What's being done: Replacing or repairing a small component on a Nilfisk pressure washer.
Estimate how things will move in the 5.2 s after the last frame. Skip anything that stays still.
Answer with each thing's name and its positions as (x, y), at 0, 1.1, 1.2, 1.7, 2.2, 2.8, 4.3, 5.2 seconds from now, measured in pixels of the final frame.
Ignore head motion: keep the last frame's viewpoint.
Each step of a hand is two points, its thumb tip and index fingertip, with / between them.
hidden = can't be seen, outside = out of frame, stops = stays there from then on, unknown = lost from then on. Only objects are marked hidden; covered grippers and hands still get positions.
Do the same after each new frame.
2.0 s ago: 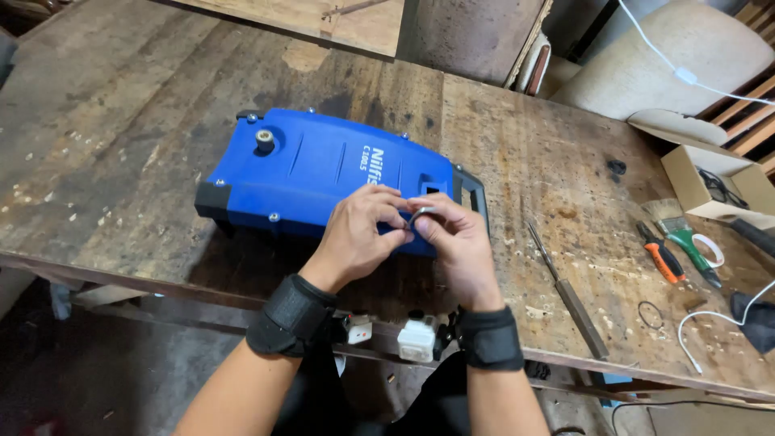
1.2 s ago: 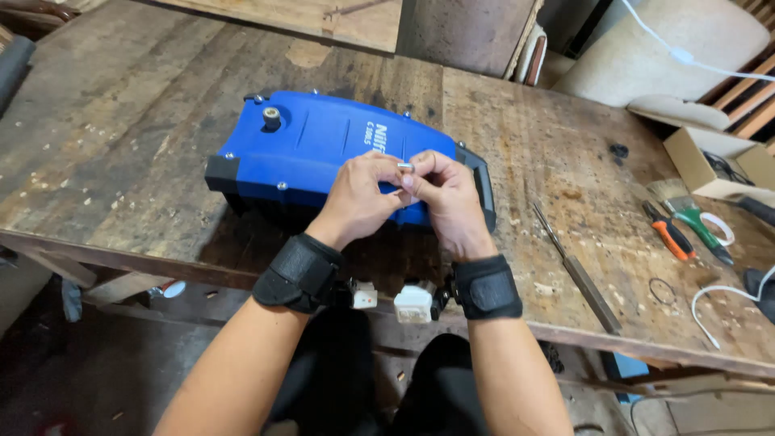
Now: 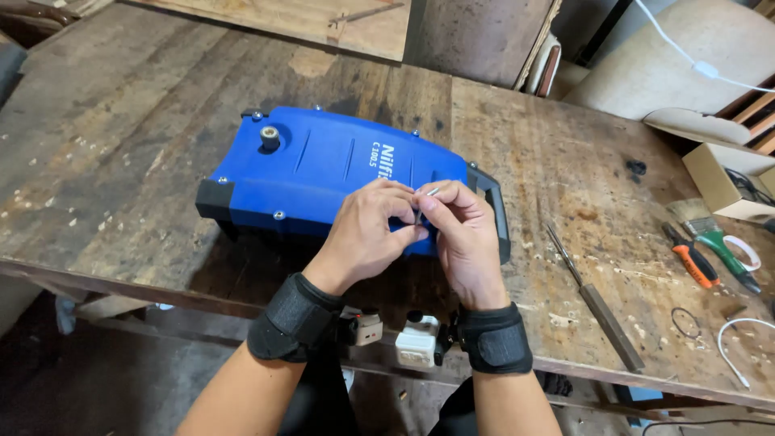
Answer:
small silver hex key: (425, 199) (428, 208) (427, 208) (421, 212) (427, 213) (428, 200) (418, 218) (425, 203)
right hand: (431, 202)/(428, 205) (453, 202)/(421, 202) (448, 204)/(417, 205) (427, 199)/(431, 214) (437, 203)/(410, 194) (421, 208)/(434, 207) (426, 215)/(425, 217) (420, 206)/(426, 209)

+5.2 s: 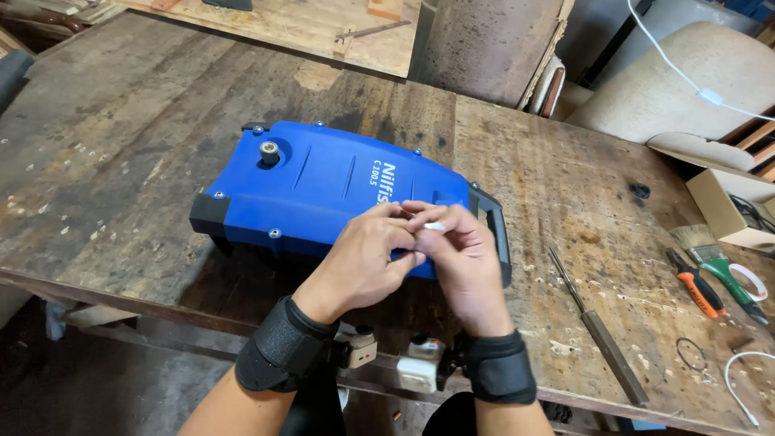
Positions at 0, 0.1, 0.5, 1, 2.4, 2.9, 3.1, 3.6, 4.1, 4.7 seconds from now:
right hand: (424, 233)/(429, 236) (428, 227)/(432, 235) (441, 226)/(423, 224) (455, 224)/(417, 231) (429, 234)/(402, 221) (432, 226)/(413, 232) (437, 223)/(414, 230) (426, 231)/(429, 227) (441, 229)/(422, 232) (442, 244)/(428, 246)

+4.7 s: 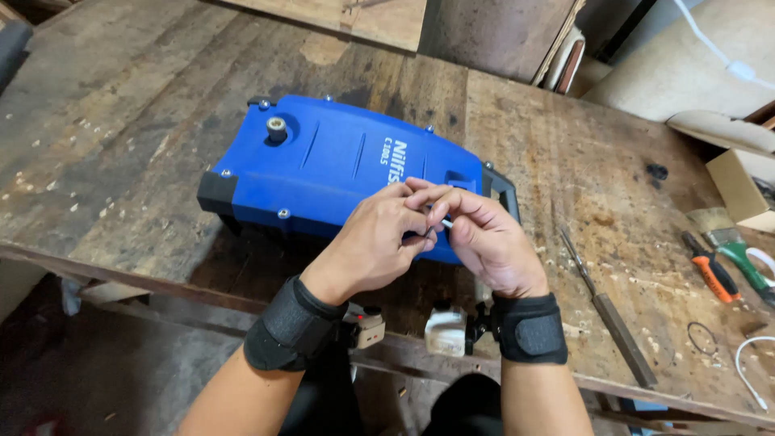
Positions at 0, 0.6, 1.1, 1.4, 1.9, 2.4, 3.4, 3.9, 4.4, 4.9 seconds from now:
small silver hex key: (442, 223) (435, 225) (444, 228) (440, 217) (435, 217) (435, 215) (429, 226) (431, 217) (423, 231) (432, 229)
right hand: (455, 224)/(440, 227) (434, 196)/(430, 179) (458, 213)/(445, 207) (448, 209)/(434, 200) (441, 205)/(434, 193) (456, 201)/(448, 215) (428, 228)/(441, 224) (434, 205)/(422, 200) (434, 227)/(408, 223) (436, 223)/(422, 220)

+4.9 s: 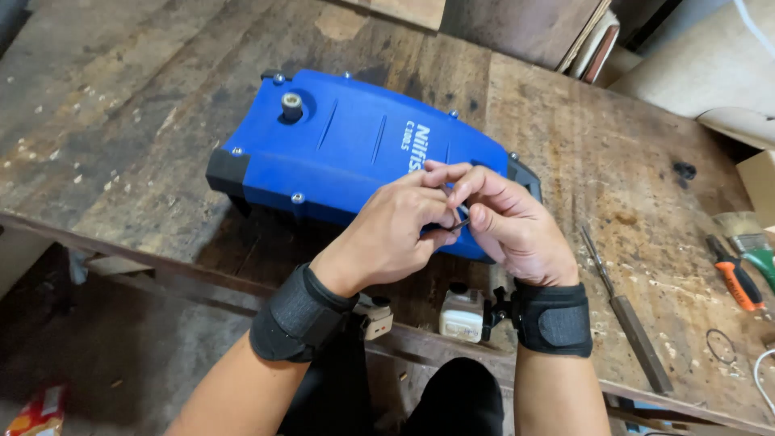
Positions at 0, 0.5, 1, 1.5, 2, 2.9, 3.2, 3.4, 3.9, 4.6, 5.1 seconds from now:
right hand: (472, 212)/(455, 207) (468, 216)/(436, 201) (471, 217)/(455, 218) (464, 212)/(461, 209) (471, 205)/(464, 214) (466, 204)/(448, 207) (468, 202)/(454, 215) (467, 203)/(457, 215) (468, 209)/(462, 220) stops

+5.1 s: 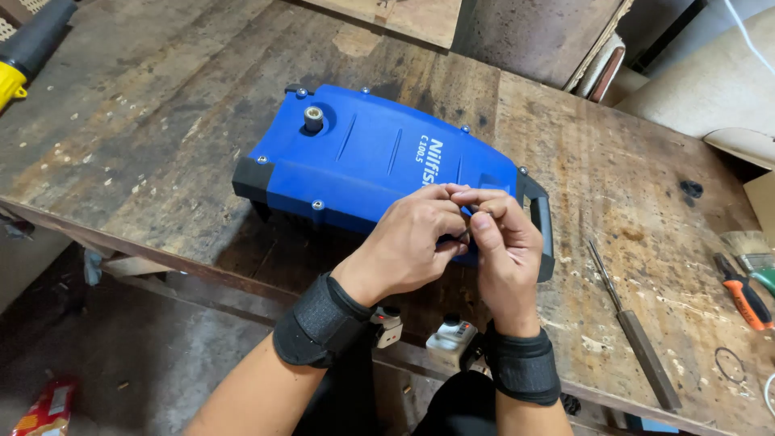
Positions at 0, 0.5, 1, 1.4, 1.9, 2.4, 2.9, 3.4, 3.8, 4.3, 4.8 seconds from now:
small silver hex key: (470, 229) (480, 225) (482, 225) (481, 224) (476, 225) (473, 227) (480, 223) (486, 222) (485, 222) (486, 215) (476, 216)
left hand: (459, 246)/(456, 241) (460, 249)/(458, 242) (460, 248)/(459, 242) (460, 249)/(466, 238) (460, 249)/(463, 236) (459, 246)/(461, 237) (463, 245)/(462, 236) (464, 249)/(462, 239) (464, 248)/(459, 239) (466, 240)/(464, 230) (457, 232)/(461, 223)
right hand: (479, 217)/(474, 227) (483, 223)/(477, 222) (480, 223)/(479, 236) (477, 221)/(473, 234) (475, 218)/(469, 230) (472, 221)/(466, 236) (474, 222)/(470, 225) (480, 221)/(474, 224) (481, 220)/(475, 224) (482, 213)/(476, 220) (452, 218)/(459, 224)

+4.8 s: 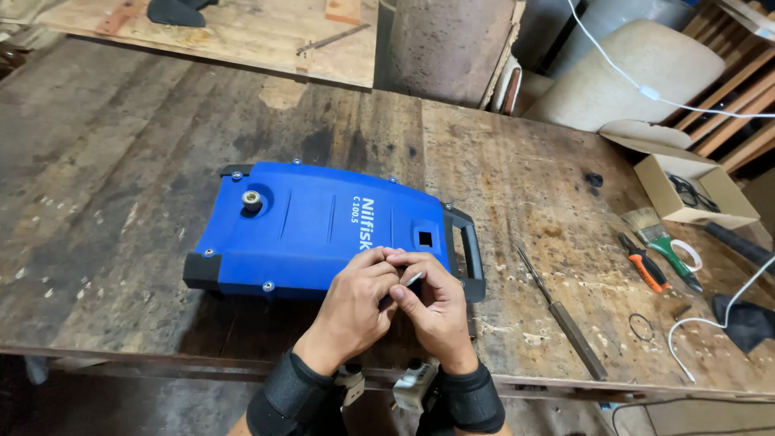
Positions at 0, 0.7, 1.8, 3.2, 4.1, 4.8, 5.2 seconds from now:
blue Nilfisk pressure washer: (329, 235) (329, 235) (329, 235) (348, 230) (394, 260) (382, 240) (382, 240)
small silver hex key: (413, 280) (591, 351) (690, 433) (622, 379) (599, 375) (496, 379) (436, 341)
left hand: (400, 296)/(401, 289) (410, 301)/(408, 293) (625, 394)/(625, 384) (516, 317)/(509, 266) (439, 430)/(473, 416) (409, 374)/(414, 346) (402, 355)/(409, 336)
right hand: (394, 287)/(401, 289) (565, 346)/(566, 350) (676, 424)/(672, 428) (613, 385)/(615, 388) (592, 378)/(595, 382) (503, 374)/(504, 365) (439, 338)/(433, 330)

